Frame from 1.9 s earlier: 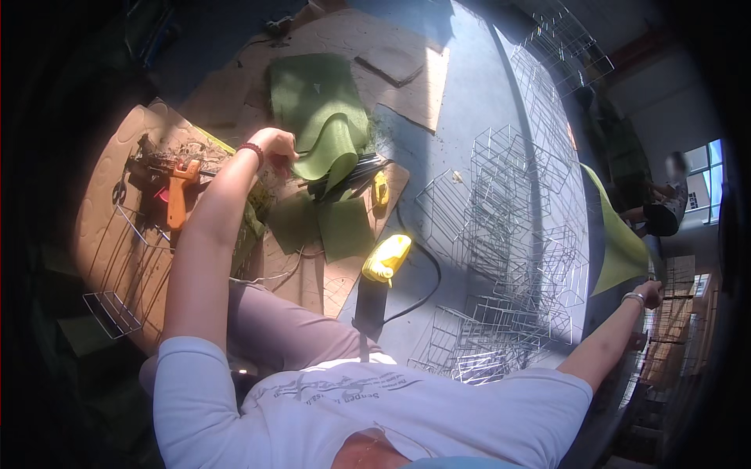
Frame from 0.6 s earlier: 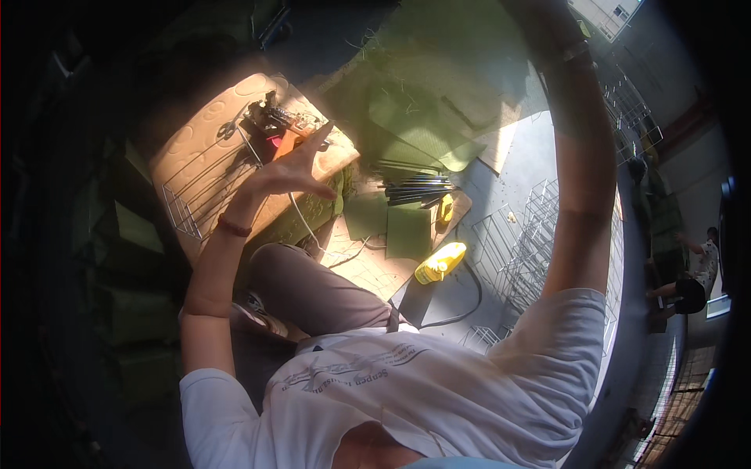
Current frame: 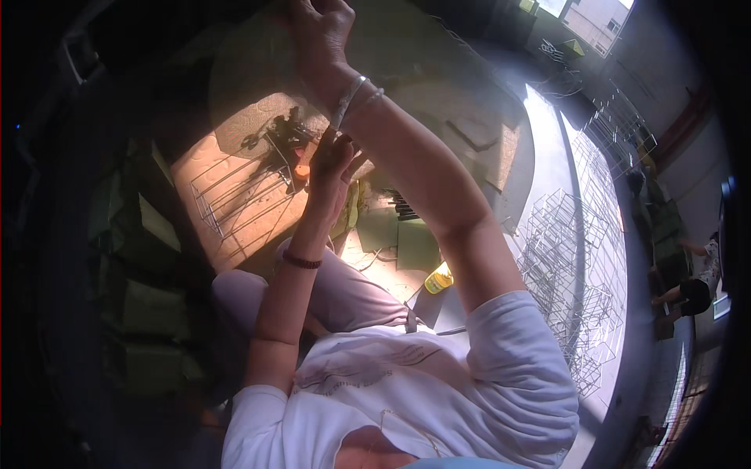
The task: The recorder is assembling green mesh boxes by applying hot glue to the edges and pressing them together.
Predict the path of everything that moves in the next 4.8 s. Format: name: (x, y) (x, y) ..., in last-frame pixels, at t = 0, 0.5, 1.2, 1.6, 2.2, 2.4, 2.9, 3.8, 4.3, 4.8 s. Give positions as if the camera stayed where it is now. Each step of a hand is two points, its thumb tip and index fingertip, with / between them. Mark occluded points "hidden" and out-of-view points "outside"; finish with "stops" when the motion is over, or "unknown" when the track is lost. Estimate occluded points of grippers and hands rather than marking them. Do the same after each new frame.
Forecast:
large green mesh sheet: (352, 88) (257, 75) (215, 141) (230, 197) (237, 208) (238, 208) (237, 197) (238, 193) (243, 204) (229, 176)
left hand: (353, 151)/(342, 117) (224, 102)/(235, 102) (169, 140)/(165, 124) (187, 223)/(185, 196) (167, 195)/(157, 210) (173, 193)/(161, 201) (185, 185)/(182, 179) (176, 169)/(175, 168) (180, 175)/(180, 172) (167, 154)/(170, 147)
right hand: outside/(286, 1) outside (298, 118)/(287, 112) (303, 138)/(295, 145) (236, 149)/(252, 156) (232, 152)/(238, 153) (248, 124)/(253, 130) (254, 117)/(255, 108) (261, 142)/(276, 138) (245, 99)/(244, 95)

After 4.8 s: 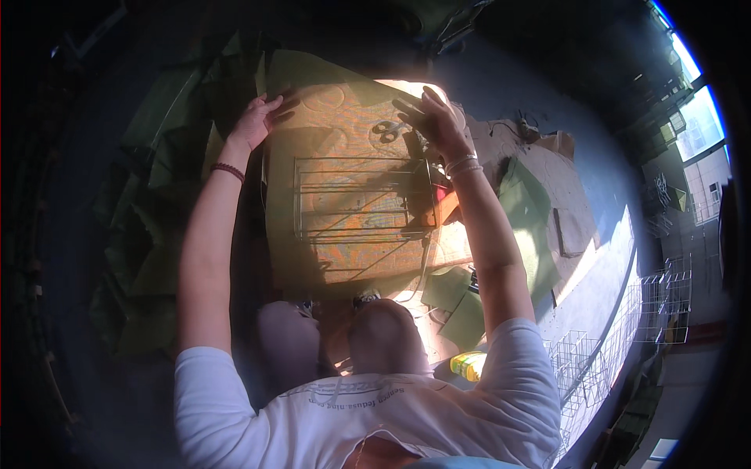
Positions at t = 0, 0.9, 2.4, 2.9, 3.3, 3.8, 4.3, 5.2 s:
large green mesh sheet: (350, 176) (480, 170) (551, 356) (558, 328) (545, 327) (552, 329) (577, 368) (583, 368)
left hand: (280, 96)/(288, 87) (412, 76)/(350, 19) (623, 317)/(626, 304) (619, 305)/(639, 297) (610, 324)/(622, 315) (585, 281)/(615, 270) (612, 316)/(621, 294) (511, 289)/(509, 281)
right hand: (425, 99)/(419, 85) (575, 144)/(578, 125) (605, 347)/(619, 324) (595, 342)/(594, 336) (579, 325)/(582, 321) (606, 362)/(605, 362) (648, 386)/(645, 380) (689, 351)/(685, 346)

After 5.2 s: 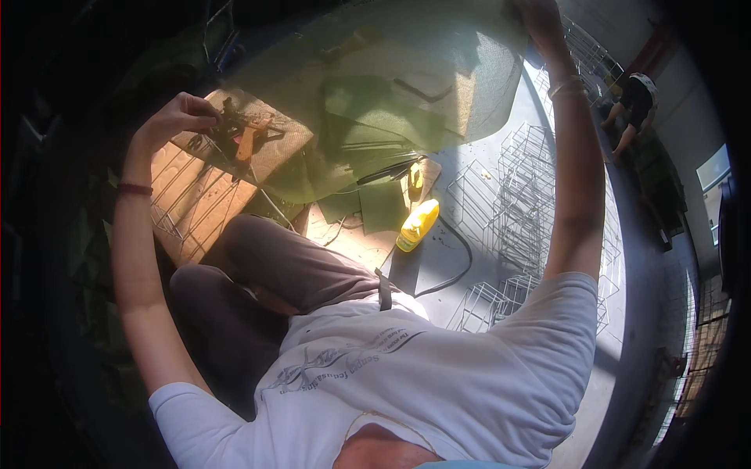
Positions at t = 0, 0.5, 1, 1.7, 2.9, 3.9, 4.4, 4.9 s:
large green mesh sheet: (375, 100) (202, 142) (121, 257) (184, 169) (178, 184) stops
left hand: (213, 123)/(219, 122) (81, 177)/(81, 181) unknown
right hand: outside (353, 50)/(348, 54) (213, 208)/(214, 211) (250, 162)/(249, 166) (248, 169)/(246, 169) (239, 151)/(242, 152) (236, 150)/(237, 149) (238, 143)/(239, 147)

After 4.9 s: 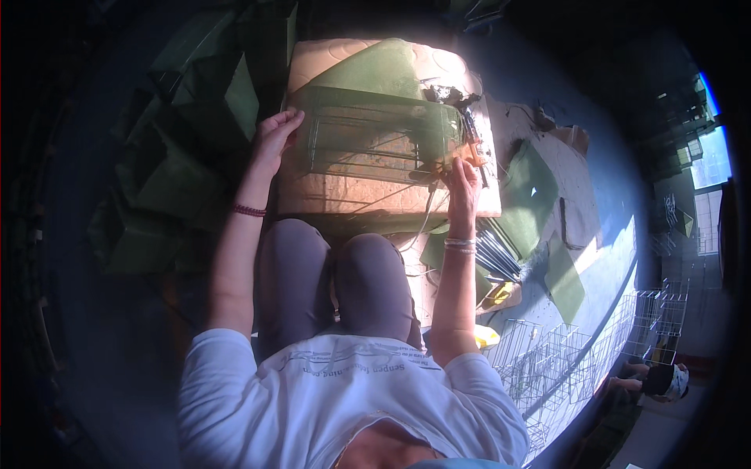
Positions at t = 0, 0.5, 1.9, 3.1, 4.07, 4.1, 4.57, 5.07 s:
left hand: (303, 115)/(300, 118) (300, 117)/(304, 124) (302, 152)/(300, 149) (304, 149)/(301, 151) (307, 135)/(302, 137) (307, 134)/(302, 137) (304, 138)/(302, 138) (307, 143)/(303, 131)
right hand: (458, 161)/(454, 163) (465, 166)/(456, 166) (444, 179)/(446, 174) (452, 177)/(453, 170) (418, 169)/(428, 143) (411, 168)/(421, 141) (396, 171)/(413, 140) (394, 170)/(413, 140)

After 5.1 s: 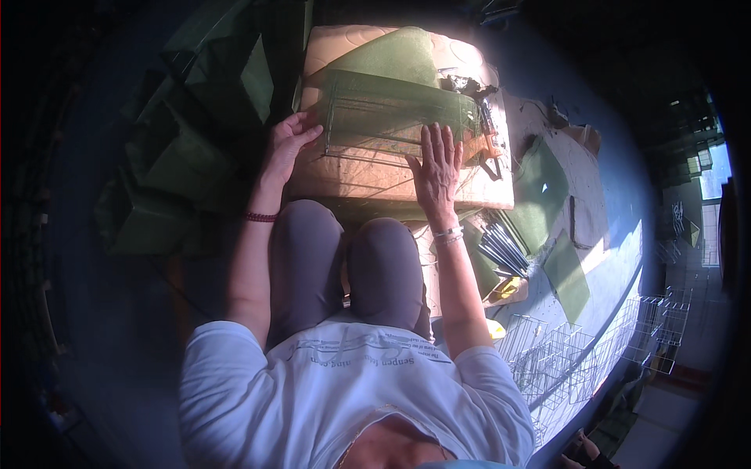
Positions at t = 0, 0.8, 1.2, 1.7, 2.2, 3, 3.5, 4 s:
large green mesh sheet: (390, 97) (396, 97) (398, 97) (398, 96) (409, 92) (423, 61) (420, 62) (385, 81)
left hand: (321, 126)/(318, 115) (316, 125)/(313, 112) (318, 132)/(313, 117) (315, 127)/(310, 112) (328, 111)/(320, 89) (350, 88)/(361, 55) (350, 44)/(345, 47) (325, 32)/(329, 28)
right hand: (408, 157)/(428, 127) (473, 151)/(480, 148) (477, 159)/(474, 157) (486, 166)/(503, 161) (351, 126)/(363, 93) (440, 81)/(436, 61) (476, 80)/(472, 58) (425, 122)/(425, 110)

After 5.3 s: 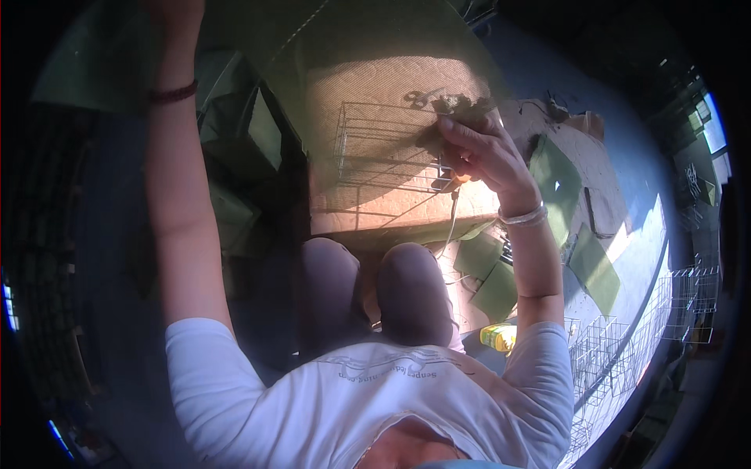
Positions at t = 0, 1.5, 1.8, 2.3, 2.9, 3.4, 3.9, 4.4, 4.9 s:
large green mesh sheet: (340, 76) (386, 122) (380, 85) (412, 19) (390, 105) (394, 126) (393, 142) (386, 147) (389, 147)
right hand: (444, 121)/(428, 145) (447, 170)/(438, 178) (454, 86)/(444, 88) unknown

